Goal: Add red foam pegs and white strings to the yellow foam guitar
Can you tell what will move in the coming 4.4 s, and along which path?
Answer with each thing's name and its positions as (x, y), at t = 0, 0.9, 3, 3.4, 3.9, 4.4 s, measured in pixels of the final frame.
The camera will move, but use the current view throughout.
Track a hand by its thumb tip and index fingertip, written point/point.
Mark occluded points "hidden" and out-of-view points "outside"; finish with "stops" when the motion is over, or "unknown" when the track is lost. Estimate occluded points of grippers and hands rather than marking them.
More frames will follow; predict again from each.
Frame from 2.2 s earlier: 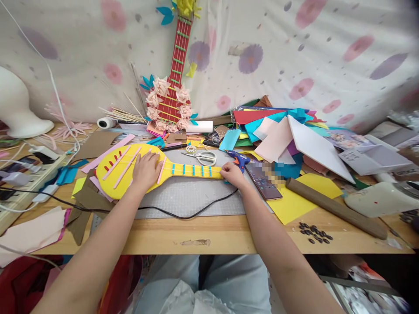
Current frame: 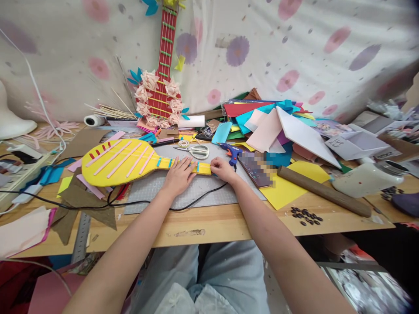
yellow foam guitar: (139, 162) (138, 161) (147, 166) stops
right hand: (212, 168)/(214, 170) (210, 169)/(213, 171) (218, 160)/(216, 165) stops

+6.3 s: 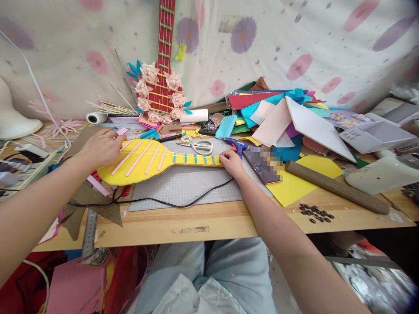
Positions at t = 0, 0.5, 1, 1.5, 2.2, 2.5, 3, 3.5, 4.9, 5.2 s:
yellow foam guitar: (151, 160) (150, 163) (152, 162) (147, 162) (141, 158) (141, 160) (139, 160) (134, 161) (137, 159) (138, 158)
thin white string: (169, 156) (169, 156) (170, 155) (189, 158) (185, 158) (189, 161) (202, 161) (200, 161) (210, 164) (212, 164)
left hand: (120, 146)/(123, 139) (119, 145)/(122, 136) (125, 146)/(125, 138) (179, 165)/(176, 145) (163, 168)/(170, 157) (180, 172)/(178, 157) (203, 167)/(201, 158) (198, 164)/(197, 157) (202, 168)/(204, 164) (202, 168)/(203, 164)
right hand: (222, 157)/(221, 161) (221, 157)/(221, 162) (221, 157)/(220, 161) (224, 156)/(223, 159) (213, 163)/(216, 166) (213, 165)/(217, 168) (212, 164)/(216, 167) (209, 164)/(214, 169) (218, 154)/(222, 161) (222, 159)/(221, 159)

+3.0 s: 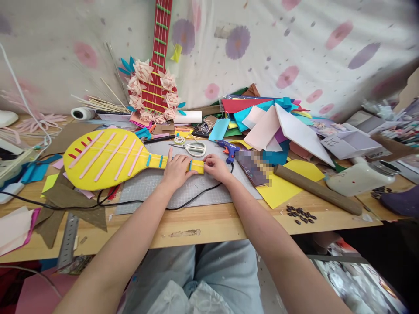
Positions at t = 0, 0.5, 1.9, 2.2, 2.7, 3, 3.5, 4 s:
thin white string: (195, 163) (192, 163) (203, 166) (204, 166) (205, 166) (202, 164) (193, 158) (198, 156)
small blue foam strip: hidden hidden hidden hidden hidden (212, 170) (212, 162) (213, 157)
left hand: (195, 169)/(194, 160) (190, 166)/(190, 158) (194, 170)/(196, 166) (194, 170)/(196, 166) (194, 168)/(196, 166) (191, 159)/(194, 151) (169, 156)/(174, 157) (176, 156)/(183, 153)
right hand: (205, 166)/(208, 169) (202, 166)/(206, 171) (211, 156)/(214, 164) (215, 162)/(214, 162) (221, 170)/(219, 167) (213, 164)/(212, 160) (215, 158)/(214, 155) (217, 153)/(219, 153)

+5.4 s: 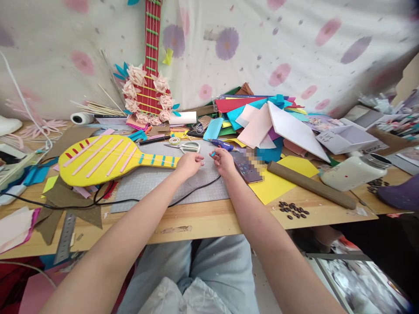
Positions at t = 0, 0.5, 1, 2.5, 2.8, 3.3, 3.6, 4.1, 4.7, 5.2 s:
thin white string: (206, 158) (203, 159) hidden hidden hidden (186, 158) (192, 158) (191, 155) (180, 154) (179, 153)
small blue foam strip: (213, 154) (208, 158) hidden hidden hidden hidden hidden (200, 155) (183, 155) (181, 160)
left hand: (202, 163)/(203, 159) (201, 160)/(200, 154) (203, 155)/(205, 151) (199, 137)/(201, 140) (199, 137)/(204, 144) (182, 151)/(183, 148) (188, 159)/(189, 159) (185, 155)/(187, 156) (179, 155)/(181, 155) (178, 154)/(178, 154)
right hand: (214, 149)/(217, 150) (207, 151)/(210, 150) (200, 162)/(199, 157) (192, 160)/(193, 155) (191, 159)/(193, 160) (196, 159)/(196, 161) (196, 160)/(196, 162) (196, 156)/(202, 148) (179, 159)/(179, 153) (185, 154)/(185, 156)

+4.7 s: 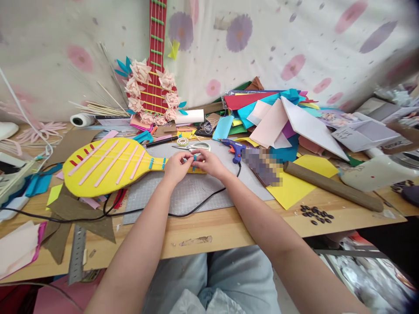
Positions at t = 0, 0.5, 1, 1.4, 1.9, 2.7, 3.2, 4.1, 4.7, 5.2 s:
thin white string: (192, 158) (191, 157) (193, 157) (194, 159) (197, 161) (192, 157) (193, 157) (194, 159) (190, 165) (191, 167)
small blue foam strip: (195, 159) (193, 164) (194, 163) (196, 165) (198, 168) (192, 162) (195, 164) (196, 168) (202, 166) (202, 169)
left hand: (191, 159)/(193, 159) (191, 158)/(190, 157) (190, 159)/(189, 158) (197, 166)/(194, 168) (201, 164)/(197, 162) (196, 156)/(192, 158) (197, 158)/(194, 160) (201, 160)/(196, 161) (190, 169)/(189, 155) (190, 175)/(190, 164)
right hand: (192, 164)/(191, 156) (199, 157)/(198, 159) (200, 161)/(197, 165) (196, 162)/(194, 164) (199, 160)/(201, 161) (195, 169)/(195, 167) (196, 171)/(189, 154) (198, 170)/(194, 158) (201, 176)/(201, 162) (201, 179)/(201, 166)

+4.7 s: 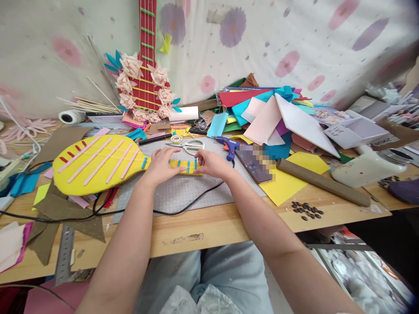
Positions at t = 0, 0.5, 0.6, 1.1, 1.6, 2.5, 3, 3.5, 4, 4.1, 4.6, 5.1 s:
small blue foam strip: (196, 163) (196, 166) (196, 166) (196, 167) (197, 166) (187, 161) (183, 159) (184, 159) hidden hidden hidden hidden
left hand: (183, 166)/(182, 152) (183, 172)/(183, 162) (183, 172)/(183, 162) (183, 172)/(183, 162) (182, 171)/(182, 161) (184, 153)/(184, 158) (186, 157)/(186, 159) (186, 157)/(186, 160) (183, 157)/(183, 160) (184, 158)/(184, 161) (187, 159)/(184, 163) (186, 161)/(185, 164)
right hand: (195, 173)/(195, 160) (195, 176)/(195, 164) (194, 176)/(195, 164) (195, 177)/(195, 165) (195, 176)/(195, 165) (189, 167)/(181, 153) (187, 160)/(186, 156) (190, 158)/(191, 161) (189, 159)/(189, 161) (189, 161)/(189, 163) (190, 157)/(190, 160) (188, 158)/(191, 161)

